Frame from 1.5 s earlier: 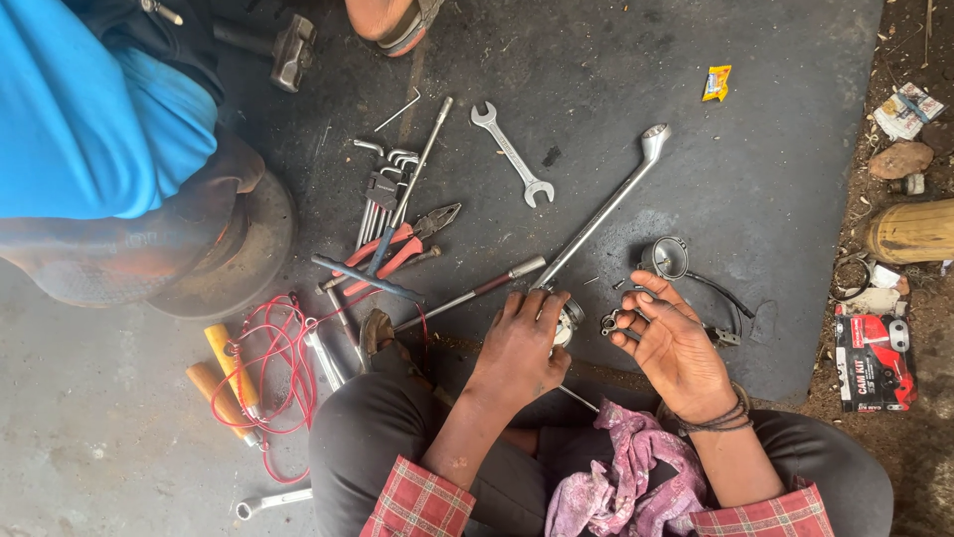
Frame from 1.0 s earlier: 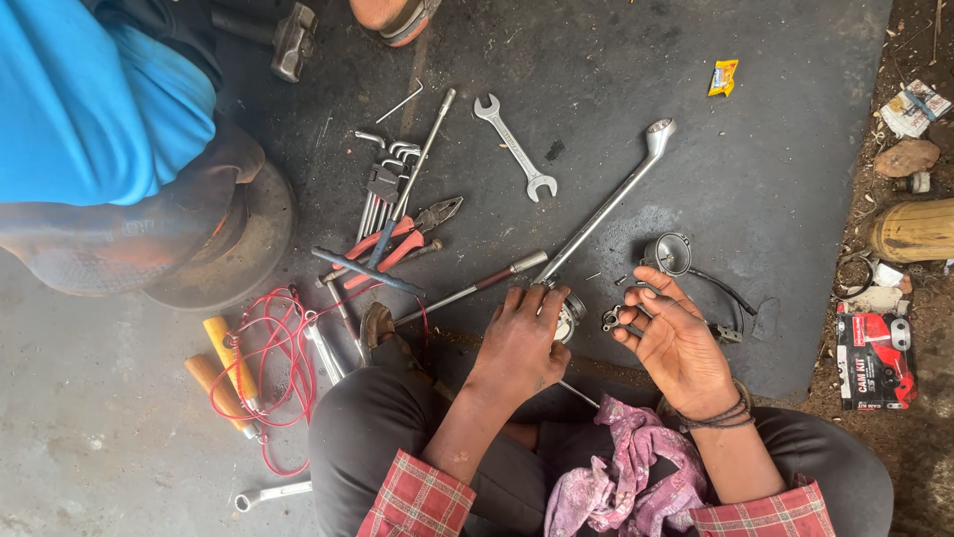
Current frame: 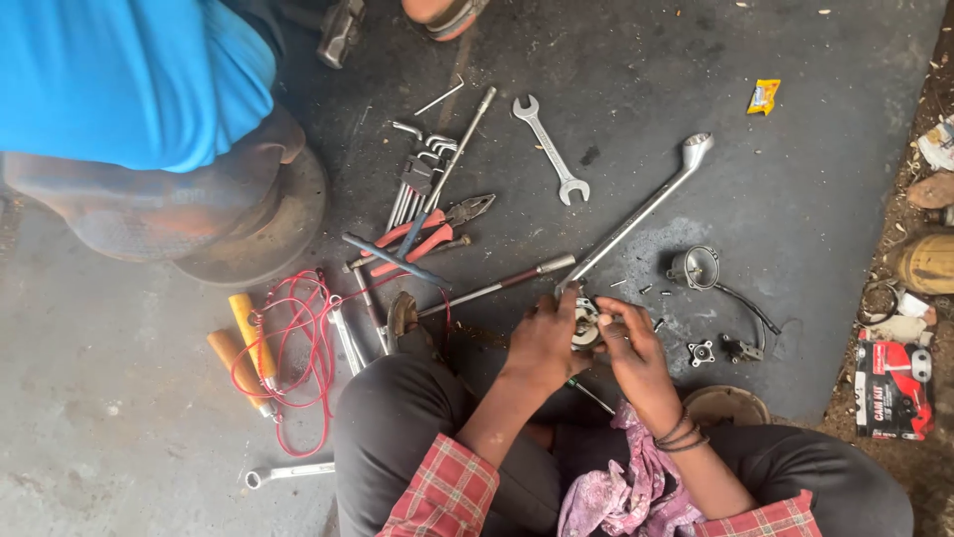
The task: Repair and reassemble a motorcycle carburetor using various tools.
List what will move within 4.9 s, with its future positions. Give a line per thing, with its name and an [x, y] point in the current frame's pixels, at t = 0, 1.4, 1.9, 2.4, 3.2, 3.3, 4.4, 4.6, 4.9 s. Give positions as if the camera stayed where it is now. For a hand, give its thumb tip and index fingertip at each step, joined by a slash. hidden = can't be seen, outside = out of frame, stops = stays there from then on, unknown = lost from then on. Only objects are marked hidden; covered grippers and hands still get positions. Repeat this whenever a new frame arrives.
metal carburetor body: [581, 319] [647, 314] [641, 329] [638, 298] [636, 305] [633, 308] [650, 284] stops
white plastic carburetor float: [584, 325] [694, 320] [695, 314] [682, 318] [672, 336] [678, 334] [689, 330] [682, 332] [662, 311]
left hand: [584, 365]/[570, 283] [623, 348]/[594, 302] [622, 364]/[602, 318] [612, 341]/[597, 294] [620, 345]/[595, 311] [618, 345]/[595, 313] [630, 319]/[624, 306] [680, 357]/[670, 319] [666, 339]/[659, 314]
right hand: [605, 321]/[597, 304] [722, 284]/[694, 290] [728, 275]/[698, 285] [711, 276]/[682, 287] [690, 296]/[665, 309] [699, 294]/[674, 307] [744, 290]/[684, 292] [746, 290]/[659, 283] [727, 292]/[652, 283]

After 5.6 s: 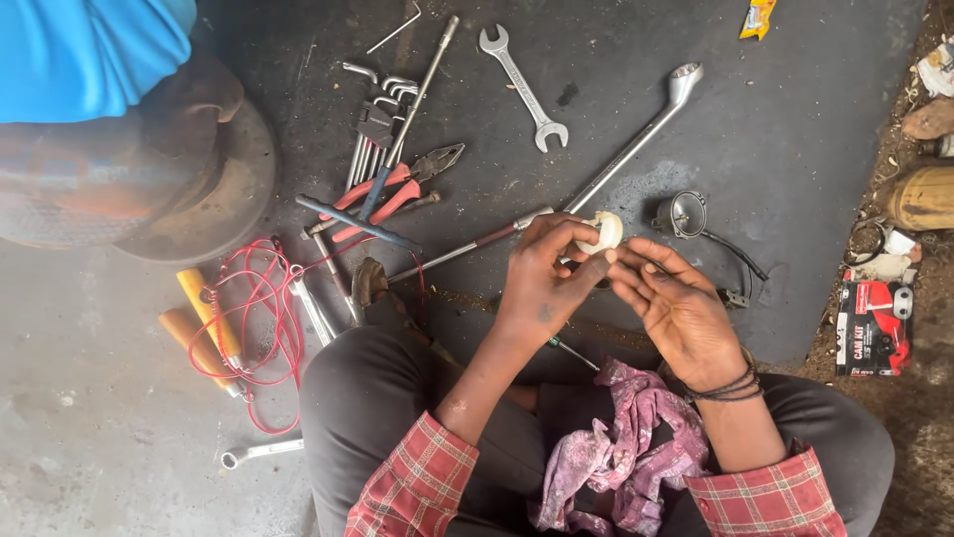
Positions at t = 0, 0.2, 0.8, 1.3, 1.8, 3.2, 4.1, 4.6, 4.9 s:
white plastic carburetor float: [602, 233] [601, 235] [602, 239] [624, 266] [611, 250] [632, 261] stops
left hand: [611, 258]/[600, 239] [609, 262]/[600, 243] [615, 265]/[596, 228] [625, 294]/[614, 233] [616, 267]/[605, 235] [634, 290]/[618, 233] [638, 291]/[630, 230] stops
right hand: [651, 270]/[632, 244] [658, 264]/[637, 244] [648, 269]/[644, 251] [651, 261]/[650, 244] [640, 264]/[648, 241] [655, 257]/[643, 247] [656, 260]/[639, 244] [657, 253]/[632, 245] [658, 251]/[636, 242]

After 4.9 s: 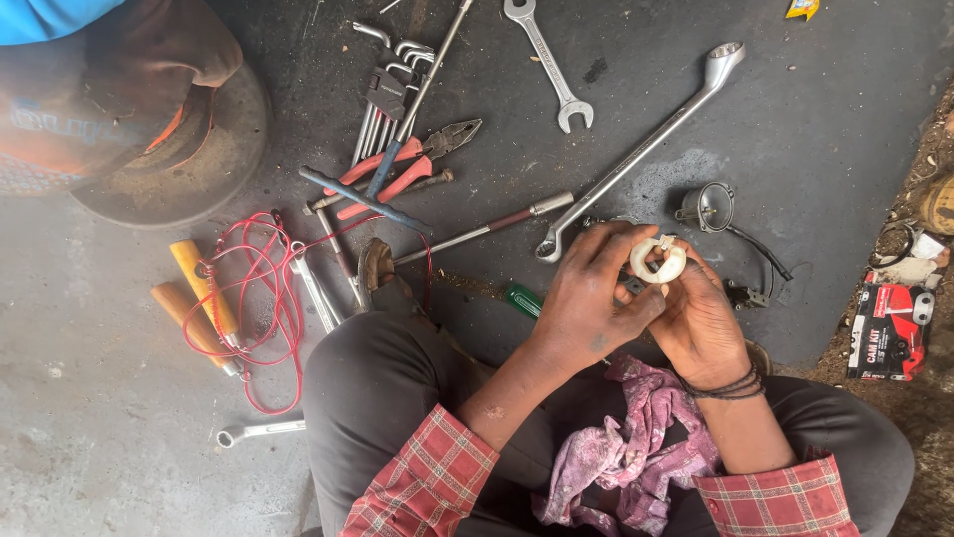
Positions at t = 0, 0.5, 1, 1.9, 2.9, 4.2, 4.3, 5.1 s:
white plastic carburetor float: [657, 260] [657, 260] [654, 260] [637, 259] [635, 253] [651, 257] stops
left hand: [656, 292]/[652, 227] [654, 291]/[652, 229] [656, 294]/[647, 218] [615, 247]/[645, 235] [616, 243]/[635, 226] [634, 249]/[640, 229] stops

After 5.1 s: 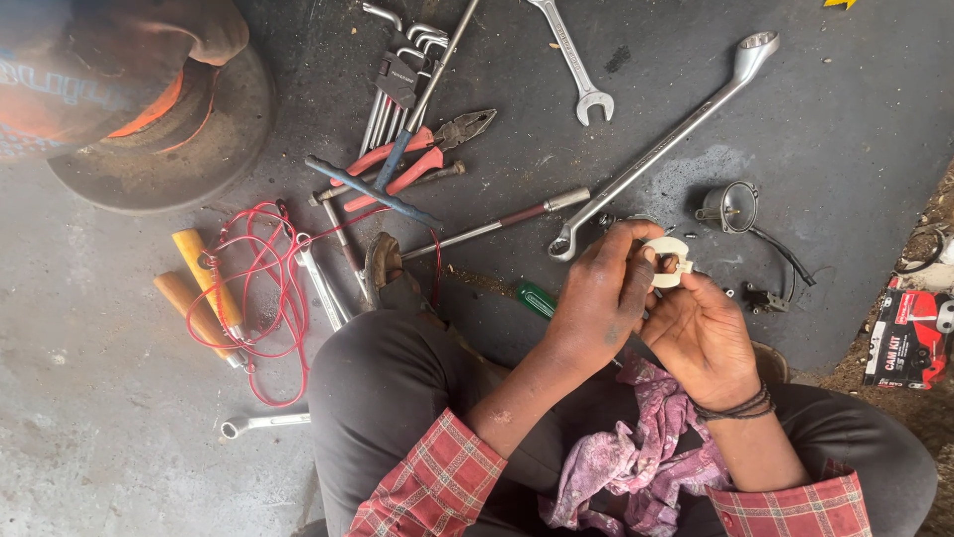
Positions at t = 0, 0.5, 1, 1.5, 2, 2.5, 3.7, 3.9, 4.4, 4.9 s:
metal carburetor body: hidden hidden hidden [634, 220] [634, 220] [634, 220] [634, 220] [724, 231] [784, 219] [778, 192]
white plastic carburetor float: [666, 261] [666, 262] [667, 268] [655, 258] [659, 257] [659, 255] [707, 246] [715, 246] [723, 249] [699, 259]
left hand: [648, 254]/[656, 232] [650, 256]/[656, 232] [651, 261]/[657, 236] [644, 256]/[643, 230] [655, 258]/[648, 231] [664, 267]/[645, 228] [677, 287]/[639, 218] [657, 287]/[639, 225] [655, 302]/[672, 214] [677, 300]/[675, 205]
right hand: [687, 270]/[664, 259] [688, 271]/[665, 260] [690, 275]/[670, 270] [702, 277]/[710, 252] [676, 281]/[686, 251] [682, 274]/[688, 250] [726, 267]/[737, 248] [735, 269]/[747, 244] [738, 268]/[751, 246] [724, 278]/[730, 256]

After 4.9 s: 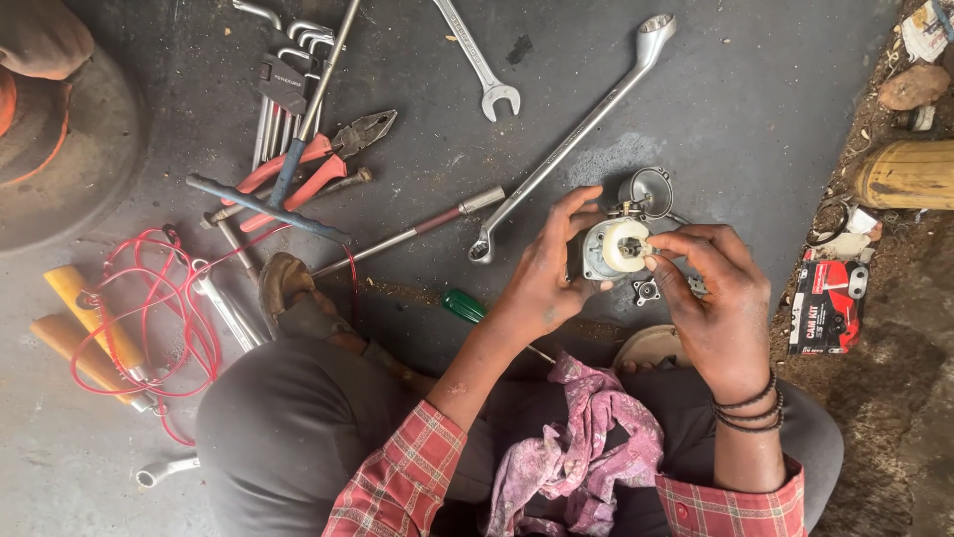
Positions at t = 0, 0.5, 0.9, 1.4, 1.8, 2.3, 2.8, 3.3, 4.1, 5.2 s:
metal carburetor body: [608, 251] [561, 223] [536, 220] [555, 213] [569, 212] [602, 208] [603, 204] [650, 220] hidden outside
white plastic carburetor float: [625, 245] [618, 249] [615, 248] [615, 248] [612, 244] [618, 247] [617, 246] [612, 237] [534, 455] outside
left hand: [610, 287]/[598, 188] [610, 289]/[600, 194] [610, 284]/[599, 195] [608, 282]/[599, 198] [603, 280]/[598, 199] [596, 277]/[603, 204] [598, 276]/[604, 206] [617, 271]/[598, 190] [575, 517]/[533, 412] outside
right hand: [651, 262]/[654, 240] [650, 264]/[652, 240] [645, 262]/[647, 237] [644, 261]/[647, 234] [645, 261]/[645, 231] [644, 253]/[647, 234] [643, 250]/[647, 230] [649, 259]/[649, 217] [576, 475]/[575, 428] outside

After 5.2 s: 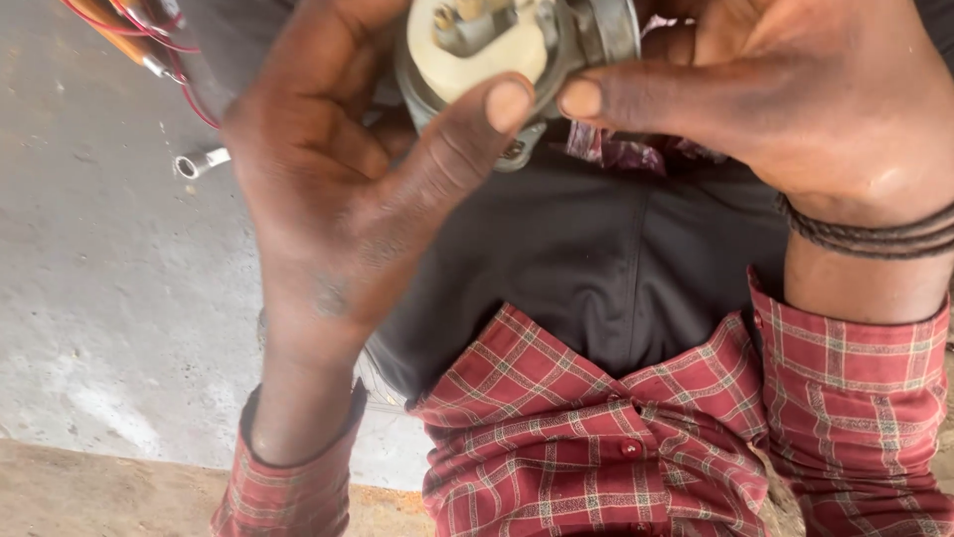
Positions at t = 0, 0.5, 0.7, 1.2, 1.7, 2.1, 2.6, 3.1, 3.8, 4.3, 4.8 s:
metal carburetor body: [499, 63] [492, 79] [487, 84] [519, 90] [545, 103] [561, 118] [552, 111] [531, 82] [555, 87] [561, 98] [562, 90]
white plastic carburetor float: [474, 45] [469, 55] [465, 61] [485, 79] [526, 92] [555, 118] [544, 109] [511, 75] [534, 60] [533, 51] [533, 35]
left hand: [512, 100]/outside [489, 86]/[457, 40] [469, 124]/[448, 50] [478, 134]/[441, 51] [530, 203]/[457, 62] [522, 191]/[507, 81] [515, 171]/[540, 86] [545, 146]/[536, 74] [591, 85]/[551, 50] [549, 75]/[544, 65] [568, 50]/[565, 40]
right hand: [608, 87]/[656, 79] [579, 82]/[609, 85] [583, 91]/[596, 84] [586, 100]/[638, 118] [637, 112]/[706, 137] [637, 109]/[684, 123] [630, 111]/[691, 136] [623, 101]/[702, 132] [627, 86]/[620, 66] unknown

